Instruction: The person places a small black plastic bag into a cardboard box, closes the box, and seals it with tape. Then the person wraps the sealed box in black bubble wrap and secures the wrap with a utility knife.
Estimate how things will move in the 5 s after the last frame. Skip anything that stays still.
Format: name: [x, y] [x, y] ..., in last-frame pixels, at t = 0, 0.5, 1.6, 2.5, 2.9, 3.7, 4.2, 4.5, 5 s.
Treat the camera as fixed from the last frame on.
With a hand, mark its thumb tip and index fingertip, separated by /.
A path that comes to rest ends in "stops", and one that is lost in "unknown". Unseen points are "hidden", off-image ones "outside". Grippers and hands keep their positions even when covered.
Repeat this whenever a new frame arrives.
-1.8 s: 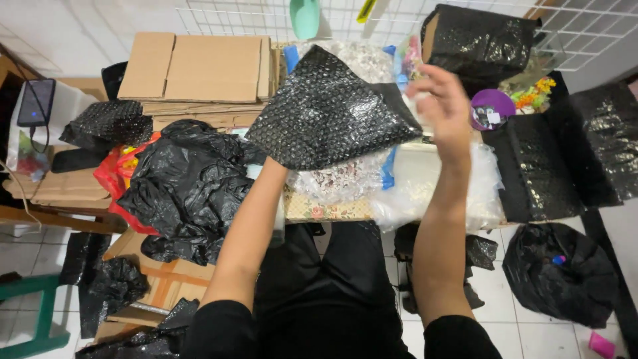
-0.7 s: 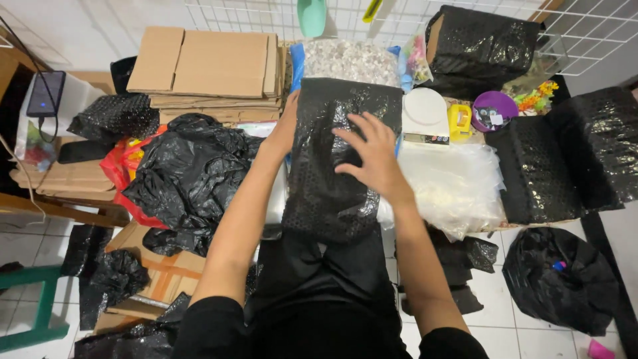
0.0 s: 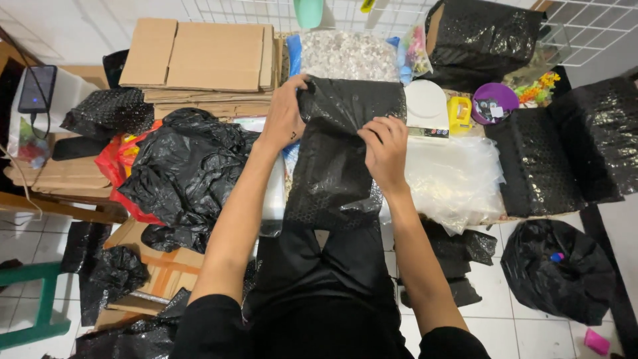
black bubble wrap sheet: [341, 150] [342, 148] [340, 106] [424, 76] [364, 109] [339, 79] stops
small cardboard box in black wrap: [353, 105] [354, 107] [324, 70] [337, 101] [341, 119] [351, 129] [347, 123] stops
left hand: [314, 110]/[308, 86] [313, 103]/[317, 94] [296, 62]/[278, 37] [318, 108]/[303, 76] [326, 133]/[314, 95] [323, 150]/[308, 94] [330, 120]/[307, 90] [323, 101]/[317, 74] [322, 96]/[328, 74]
right hand: [365, 131]/[358, 132] [357, 133]/[355, 134] [367, 137]/[373, 126] [561, 85]/[538, 57] [386, 121]/[391, 75] [386, 84]/[398, 78] [379, 96]/[387, 94] [373, 88]/[384, 75] [349, 105]/[368, 68]

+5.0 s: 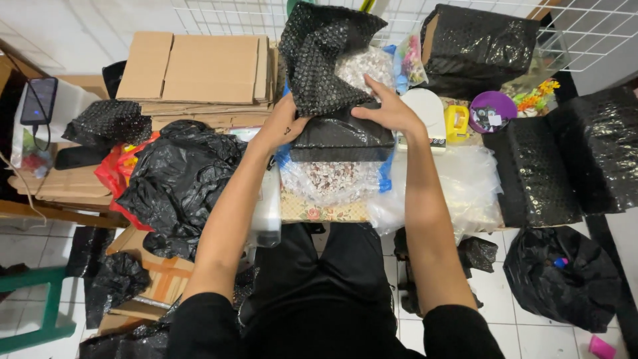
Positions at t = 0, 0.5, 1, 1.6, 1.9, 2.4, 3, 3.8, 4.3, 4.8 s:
black bubble wrap sheet: [331, 85] [338, 84] [351, 89] [342, 88] [280, 137] [303, 142] [316, 132] [321, 126] [300, 129] [295, 124]
small cardboard box in black wrap: [343, 132] [342, 131] [343, 128] [342, 117] [346, 117] stops
yellow utility knife: [367, 5] [367, 5] [367, 5] [367, 5] [367, 5] [367, 5] [367, 5] [367, 5] [367, 5] outside
left hand: [316, 106]/[322, 83] [310, 109]/[317, 87] [319, 102]/[320, 98] [322, 75]/[313, 37] [204, 69]/[206, 60] [301, 174]/[308, 120] [349, 106]/[322, 86] [330, 101]/[340, 80] [349, 89]/[334, 97] [342, 84]/[331, 97]
right hand: [344, 114]/[363, 76] [363, 112]/[371, 89] [365, 159]/[375, 136] [334, 149]/[363, 131] [334, 149]/[360, 133] [343, 163]/[361, 133] [331, 156]/[353, 133] [344, 151]/[353, 145] [363, 16]/[380, 7] outside

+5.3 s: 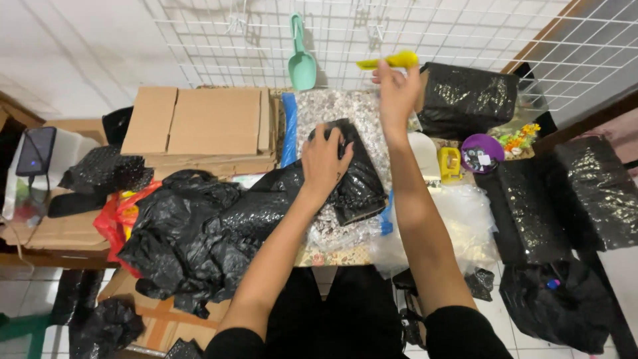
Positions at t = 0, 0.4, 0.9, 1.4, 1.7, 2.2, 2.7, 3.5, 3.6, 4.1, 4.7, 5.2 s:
black bubble wrap sheet: [297, 187] [299, 186] [298, 191] [303, 193] [306, 195] [322, 189] [323, 183] [323, 185] [319, 185] [305, 188] [323, 192] [322, 168]
small cardboard box in black wrap: [349, 172] [346, 177] [345, 183] [348, 182] [351, 181] [351, 178] [348, 175] [348, 178] [347, 175] [344, 175] [351, 174] [351, 146]
yellow utility knife: [391, 62] [378, 140] [351, 139] [354, 140] [369, 132] [402, 161] [383, 192] [366, 148] [366, 148] [367, 152] [377, 149] [392, 132]
left hand: [349, 142]/[338, 142] [352, 147]/[355, 147] [347, 142]/[349, 157] [345, 142]/[348, 155] [352, 151]/[356, 145] [347, 154]/[324, 145] [337, 144]/[326, 144] [328, 150]/[321, 134] [326, 152]/[310, 142] [286, 171]/[270, 155] [352, 160]/[322, 146] [344, 153]/[321, 147]
right hand: [381, 63]/[390, 59] [372, 147]/[376, 137] [358, 164]/[361, 137] [361, 156]/[357, 140] [374, 152]/[375, 144] [390, 178]/[391, 169] [384, 210]/[385, 206] [353, 169]/[369, 155] [353, 168]/[371, 154] [351, 168]/[371, 157] [350, 164]/[367, 158] [364, 147]/[383, 134]

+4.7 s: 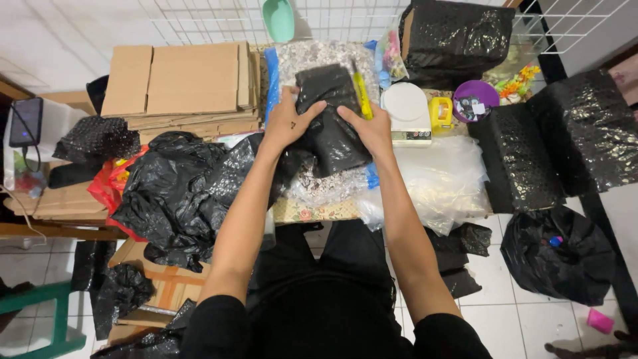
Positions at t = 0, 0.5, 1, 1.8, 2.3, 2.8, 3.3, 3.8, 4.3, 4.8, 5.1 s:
black bubble wrap sheet: [304, 140] [302, 115] [302, 119] [278, 116] [279, 118] [277, 120] stops
small cardboard box in black wrap: [332, 120] [330, 89] [321, 109] stops
yellow utility knife: [363, 96] [377, 76] [356, 87] [357, 82] [353, 85] [345, 89] [339, 83] [340, 88] [344, 117] [350, 133] [353, 146]
left hand: [330, 102]/[301, 91] [321, 94]/[297, 90] [305, 100]/[284, 86] [321, 71]/[323, 67] [322, 63]/[319, 67] [318, 62]/[320, 64] [317, 62]/[320, 62] [316, 61]/[320, 61] [313, 59]/[317, 58] [310, 60]/[315, 57] [307, 60]/[313, 58]
right hand: [330, 108]/[349, 103] [345, 90]/[366, 76] [330, 98]/[348, 93] [346, 92]/[362, 84] [352, 93]/[356, 82] [346, 97]/[345, 79] [342, 90]/[340, 72] [344, 99]/[341, 81] [348, 128]/[344, 111] [353, 144]/[350, 124] [354, 154]/[351, 133]

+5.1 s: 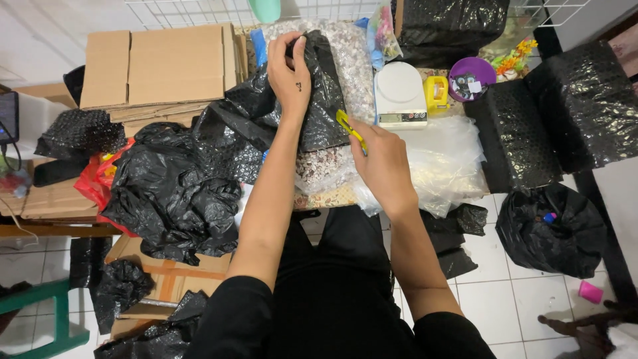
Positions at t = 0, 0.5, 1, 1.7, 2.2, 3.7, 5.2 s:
black bubble wrap sheet: [264, 105] [263, 107] [263, 108] [265, 110] [267, 116] [279, 120] [277, 119]
yellow utility knife: [350, 130] [360, 158] [369, 65] [338, 42] [341, 46] [362, 124] [365, 163]
left hand: [299, 40]/[304, 37] [296, 41]/[301, 38] [303, 47]/[301, 40] [325, 75]/[306, 68] [341, 93]/[319, 78] [323, 82]/[310, 67] [320, 81]/[305, 65]
right hand: [352, 138]/[347, 116] [364, 166]/[354, 147] [364, 84]/[371, 63] [329, 58]/[342, 55] [331, 59]/[346, 59] [363, 131]/[359, 110] [370, 167]/[359, 149]

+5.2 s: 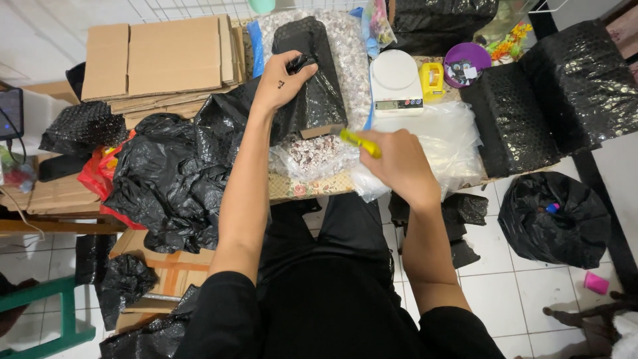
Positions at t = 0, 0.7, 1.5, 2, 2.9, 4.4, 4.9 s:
black bubble wrap sheet: [274, 105] [270, 112] [262, 95] [265, 89] [257, 89] [263, 83] [261, 85]
yellow utility knife: [361, 144] [340, 23] [351, 29] [348, 46] [339, 55] outside outside
left hand: [316, 64]/[301, 50] [315, 69]/[308, 59] [331, 60]/[320, 34] [330, 69]/[328, 61] [323, 56]/[327, 65] [328, 44]/[326, 59] [329, 39]/[326, 57]
right hand: [366, 146]/[356, 130] [339, 38]/[342, 29] [352, 46]/[350, 39] [351, 52]/[351, 72] [351, 80]/[362, 48] outside outside

